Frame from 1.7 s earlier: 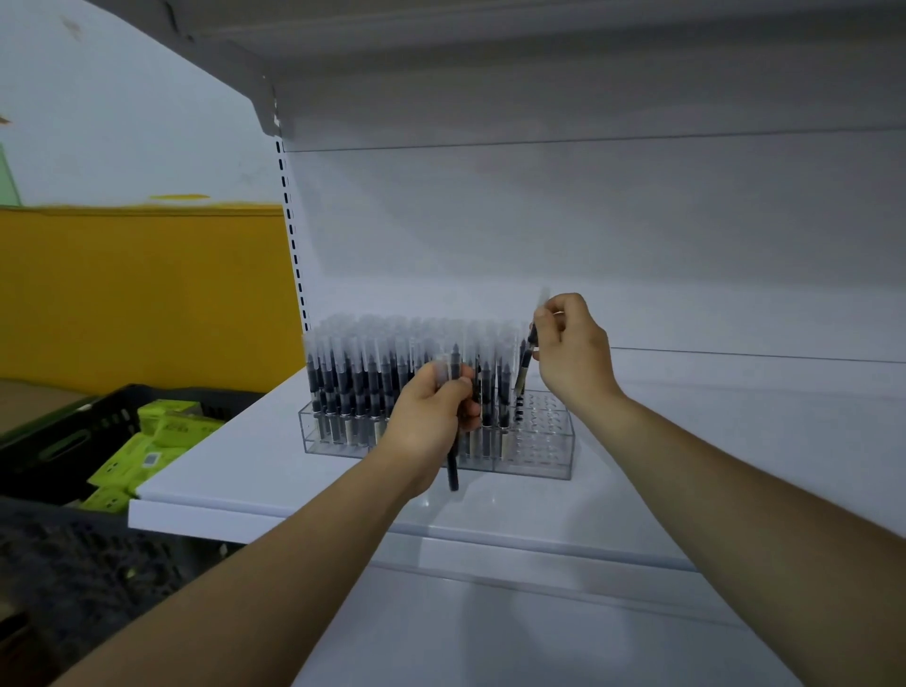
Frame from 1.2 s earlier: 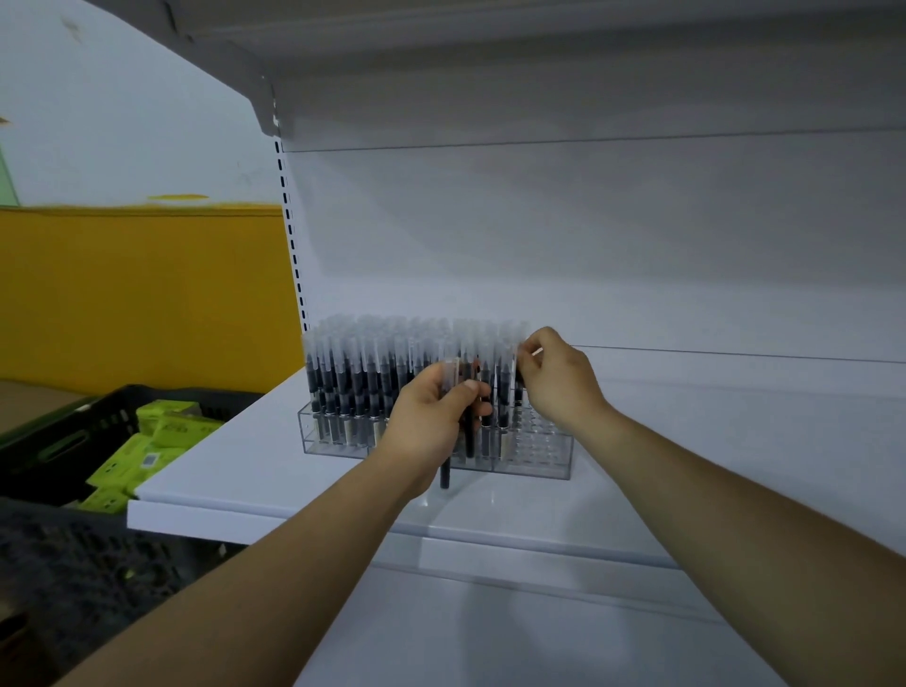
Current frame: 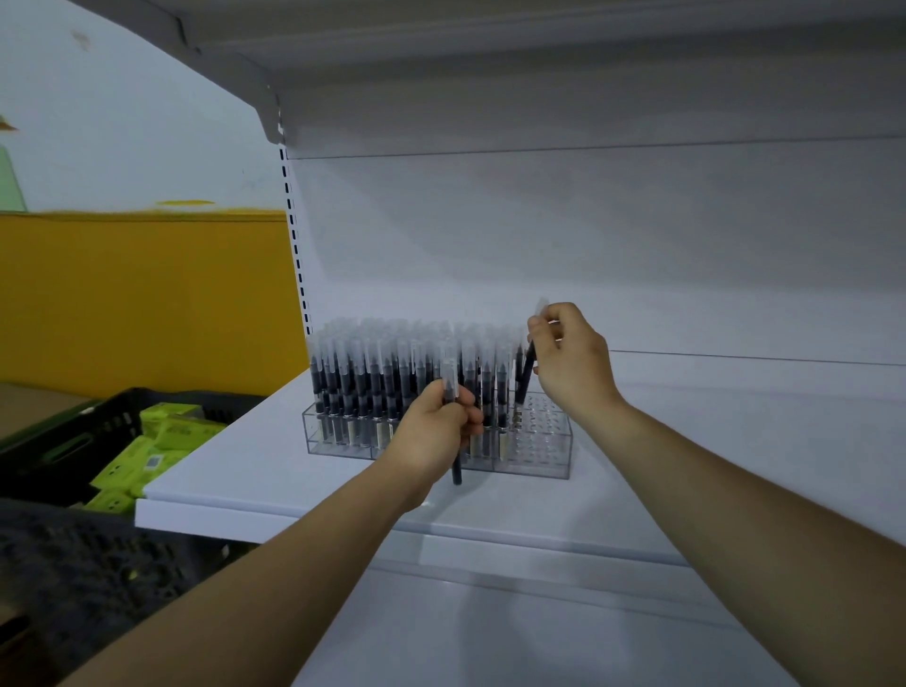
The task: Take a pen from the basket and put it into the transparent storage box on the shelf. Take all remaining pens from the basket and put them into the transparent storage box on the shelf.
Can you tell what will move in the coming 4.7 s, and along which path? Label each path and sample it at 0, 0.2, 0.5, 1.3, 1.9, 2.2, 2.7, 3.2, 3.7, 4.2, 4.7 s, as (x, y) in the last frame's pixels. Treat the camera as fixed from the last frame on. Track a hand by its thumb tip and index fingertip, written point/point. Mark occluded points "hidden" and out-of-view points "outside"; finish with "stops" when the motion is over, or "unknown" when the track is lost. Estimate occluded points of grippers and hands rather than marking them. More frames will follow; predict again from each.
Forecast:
black pen with clear cap: (531, 354) (522, 375) (520, 387) hidden hidden hidden hidden hidden hidden hidden hidden
black pen with clear cap: (454, 422) (456, 421) (462, 416) (545, 352) (533, 359) (528, 372) (520, 386) hidden hidden hidden hidden
left hand: (451, 416)/(470, 405) (460, 409)/(480, 397) (465, 410)/(465, 389) (495, 502)/(481, 468) (490, 511)/(482, 470) (489, 511)/(481, 470) (491, 509)/(481, 472) (397, 476)/(375, 432) outside/(35, 665) outside outside
right hand: (534, 313)/(534, 317) (522, 338)/(524, 343) (514, 356)/(519, 363) (560, 298)/(548, 307) (543, 316)/(536, 320) (534, 332)/(527, 334) (523, 352)/(533, 343) (417, 330)/(432, 307) (19, 572)/(57, 532) outside outside

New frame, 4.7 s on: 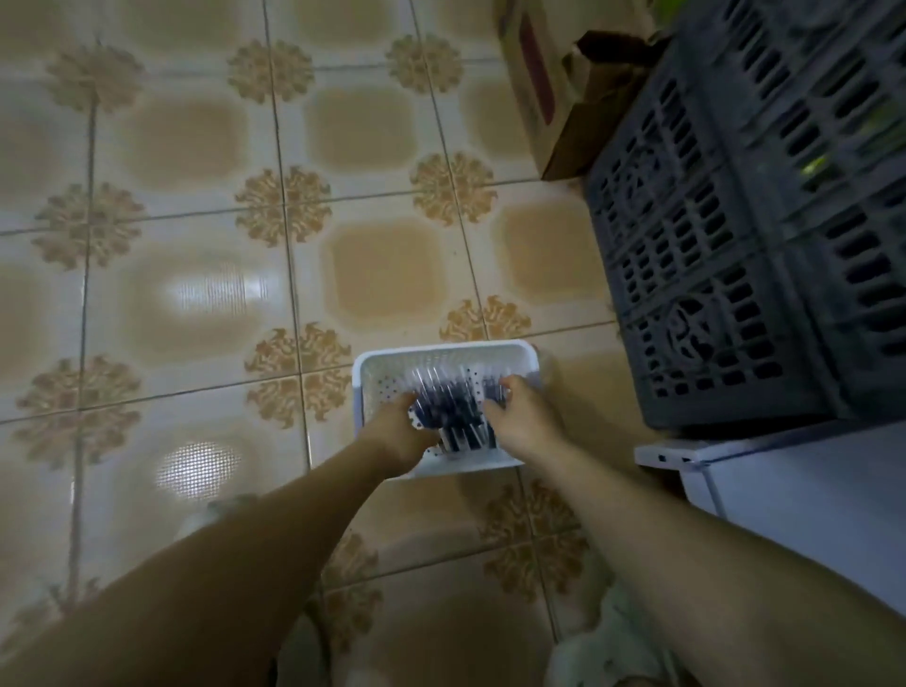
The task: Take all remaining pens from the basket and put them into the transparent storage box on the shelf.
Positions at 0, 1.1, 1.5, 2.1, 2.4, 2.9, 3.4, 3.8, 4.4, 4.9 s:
bunch of black pens: (453, 408) (445, 412) (439, 414) (439, 413) (436, 410) (452, 396) (606, 401) hidden hidden hidden
left hand: (436, 430)/(416, 391) (445, 412)/(450, 400) (446, 408)/(454, 397) (446, 403)/(450, 397) (442, 400)/(452, 393) (463, 386)/(478, 382) (676, 379)/(721, 386) unknown
right hand: (483, 397)/(497, 382) (465, 399)/(457, 388) (449, 403)/(442, 390) (454, 403)/(449, 389) (454, 401)/(448, 387) (470, 382)/(463, 366) (732, 380)/(735, 329) unknown

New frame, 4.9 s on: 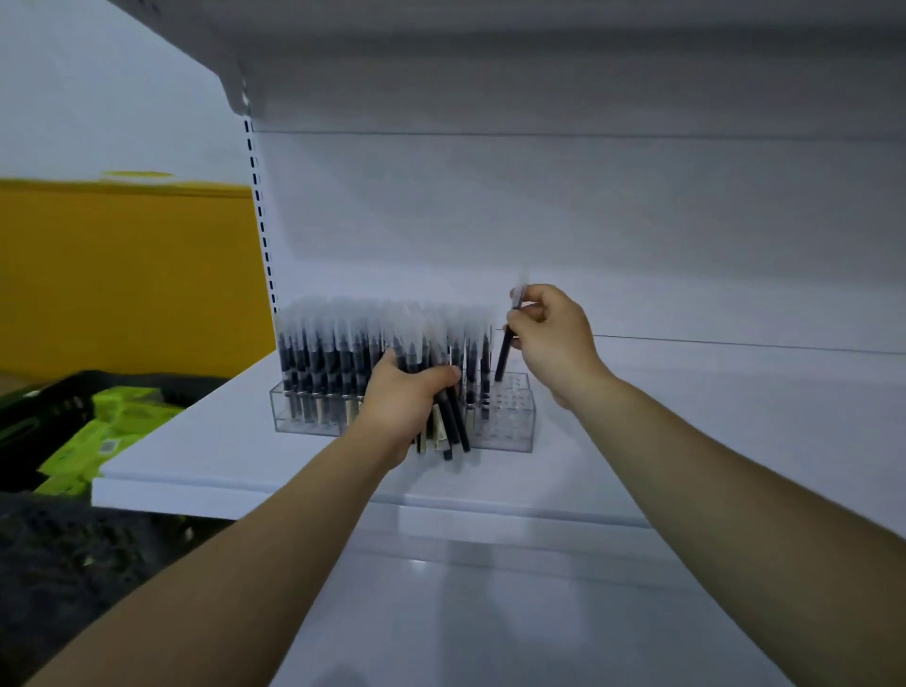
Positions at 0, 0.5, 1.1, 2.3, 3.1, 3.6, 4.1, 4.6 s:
bunch of black pens: (429, 382) (426, 383) (439, 383) (423, 385) (432, 386) (426, 386) (427, 386) (450, 378)
black pen with clear cap: (510, 331) (488, 363) (485, 385) hidden hidden hidden hidden hidden
black pen with clear cap: hidden hidden (462, 394) (504, 341) (491, 367) (488, 369) stops
left hand: (456, 366)/(413, 347) (455, 376)/(436, 358) (470, 375)/(456, 349) (453, 384)/(434, 368) (465, 387)/(440, 367) (466, 378)/(413, 358) (459, 383)/(433, 365) (482, 374)/(449, 360)
right hand: (512, 312)/(504, 299) (491, 338)/(484, 324) (460, 339)/(458, 349) (524, 294)/(518, 303) (502, 328)/(502, 346) (512, 329)/(511, 342) (492, 324)/(496, 323) (510, 315)/(509, 331)

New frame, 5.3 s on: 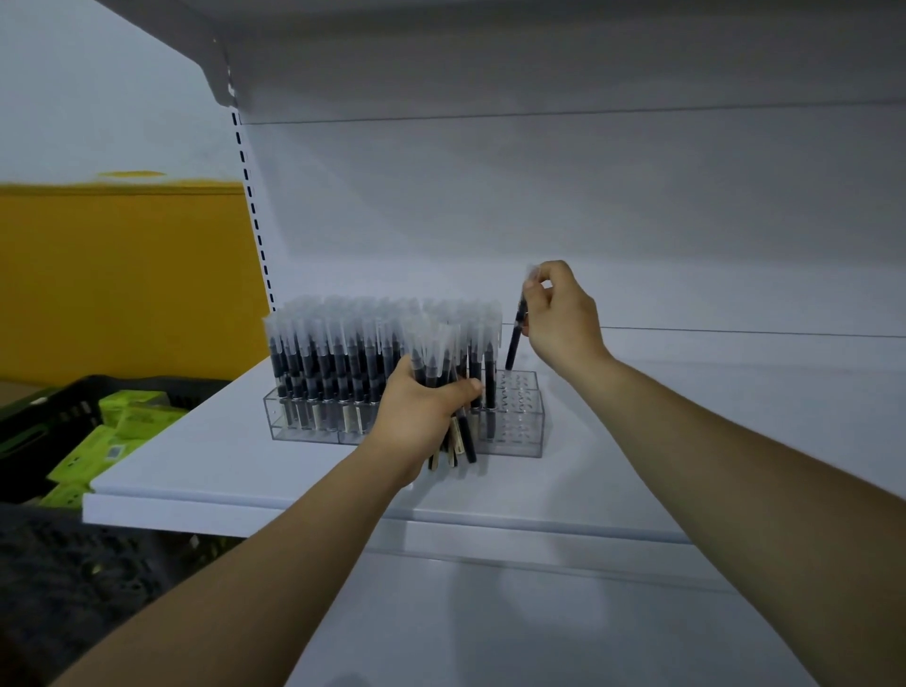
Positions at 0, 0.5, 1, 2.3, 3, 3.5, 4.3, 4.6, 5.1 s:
black pen with clear cap: (520, 319) (507, 352) hidden hidden hidden hidden hidden hidden hidden
black pen with clear cap: hidden hidden (481, 384) (509, 343) (510, 348) hidden hidden hidden hidden
black pen with clear cap: hidden hidden hidden hidden hidden (478, 395) (523, 331) (511, 354) hidden
left hand: (475, 384)/(455, 363) (485, 378)/(443, 355) (490, 386)/(479, 372) (465, 384)/(462, 378) (470, 386)/(467, 381) (485, 380)/(480, 372) (454, 377)/(448, 376) (460, 398)/(463, 389) (482, 380)/(473, 374)
right hand: (530, 275)/(526, 282) (510, 318)/(511, 322) (473, 315)/(467, 323) (513, 299)/(505, 306) (521, 298)/(521, 311) (503, 309)/(502, 342) (532, 280)/(532, 281) (514, 313)/(514, 305) (492, 300)/(494, 326)

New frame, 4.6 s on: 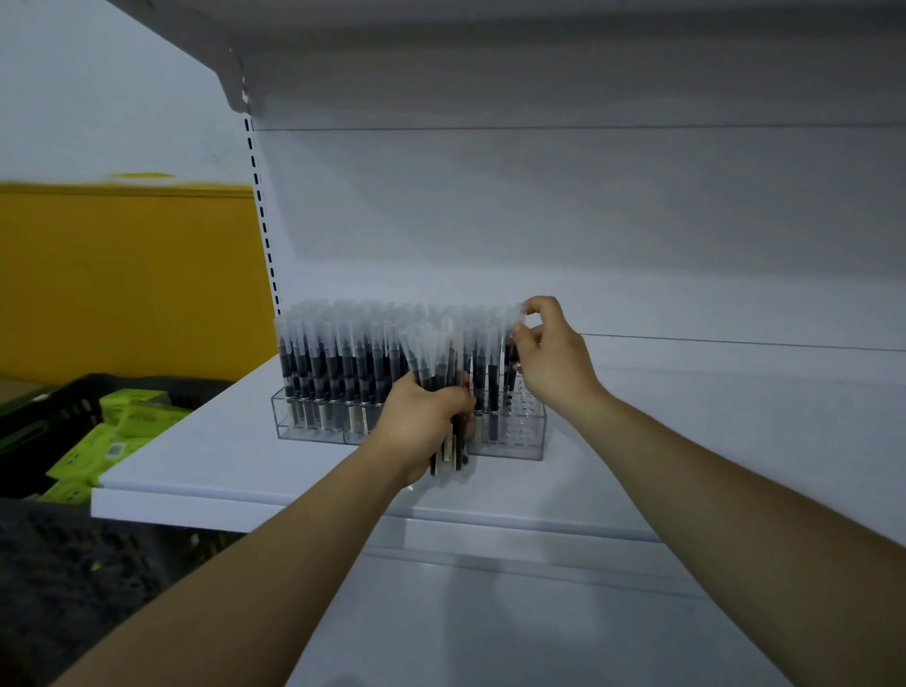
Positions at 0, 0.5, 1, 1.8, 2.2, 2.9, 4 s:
black pen with clear cap: hidden (481, 386) (531, 330) (512, 368) hidden hidden hidden
black pen with clear cap: hidden hidden hidden (461, 398) (479, 395) (536, 338) (512, 374)
left hand: (465, 401)/(467, 392) (486, 383)/(478, 377) (465, 398)/(469, 385) (468, 385)/(463, 373) (477, 380)/(477, 376) (456, 390)/(458, 381) (475, 382)/(475, 374)
right hand: (518, 319)/(518, 311) (498, 306)/(499, 331) (569, 260)/(561, 272) (512, 324)/(511, 316) (514, 311)/(514, 340) (560, 273)/(548, 280) (519, 319)/(519, 325)

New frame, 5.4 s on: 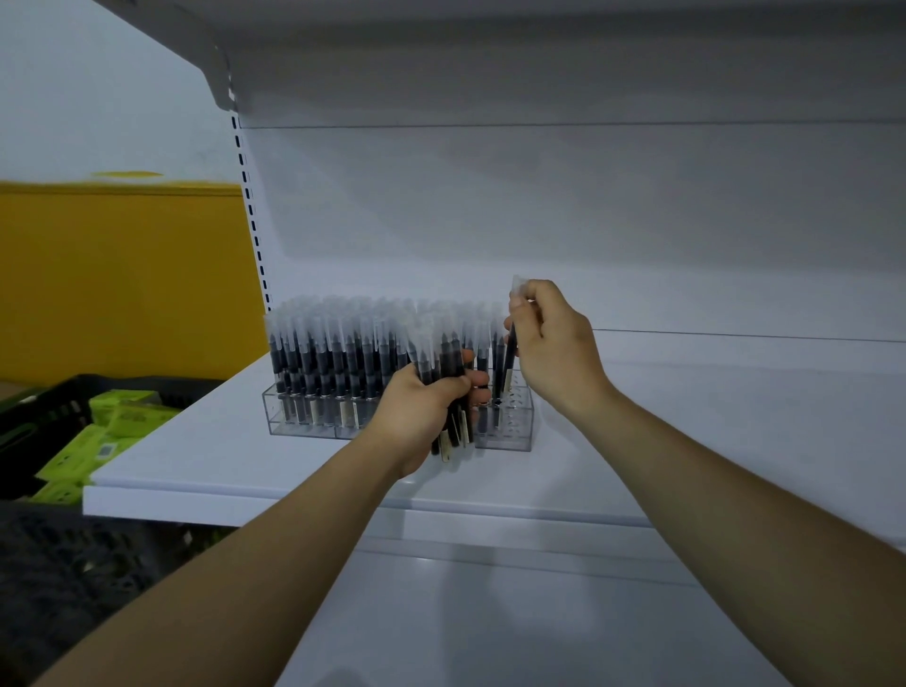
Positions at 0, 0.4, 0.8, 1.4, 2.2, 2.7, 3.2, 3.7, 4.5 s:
bunch of black pens: (439, 382) (438, 382) (442, 385) (460, 381) (449, 387) stops
black pen with clear cap: (511, 344) (501, 367) (500, 371) hidden hidden hidden hidden hidden hidden
black pen with clear cap: hidden hidden hidden (494, 367) (527, 321) (516, 341) (516, 345) hidden hidden
black pen with clear cap: hidden hidden hidden hidden hidden hidden hidden (546, 308) (514, 352)
left hand: (464, 377)/(474, 360) (460, 373)/(467, 365) (466, 373)/(472, 365) (488, 371)/(500, 357) (470, 372)/(474, 365) (477, 377)/(477, 372) (476, 363)/(473, 358) (470, 360)/(475, 356) (474, 372)/(478, 363)
right hand: (518, 294)/(508, 303) (506, 322)/(499, 327) (500, 327)/(505, 340) (495, 313)/(495, 319) (537, 279)/(536, 281) (518, 304)/(515, 305) (522, 283)/(519, 304) (557, 254)/(557, 263) (511, 317)/(511, 325)

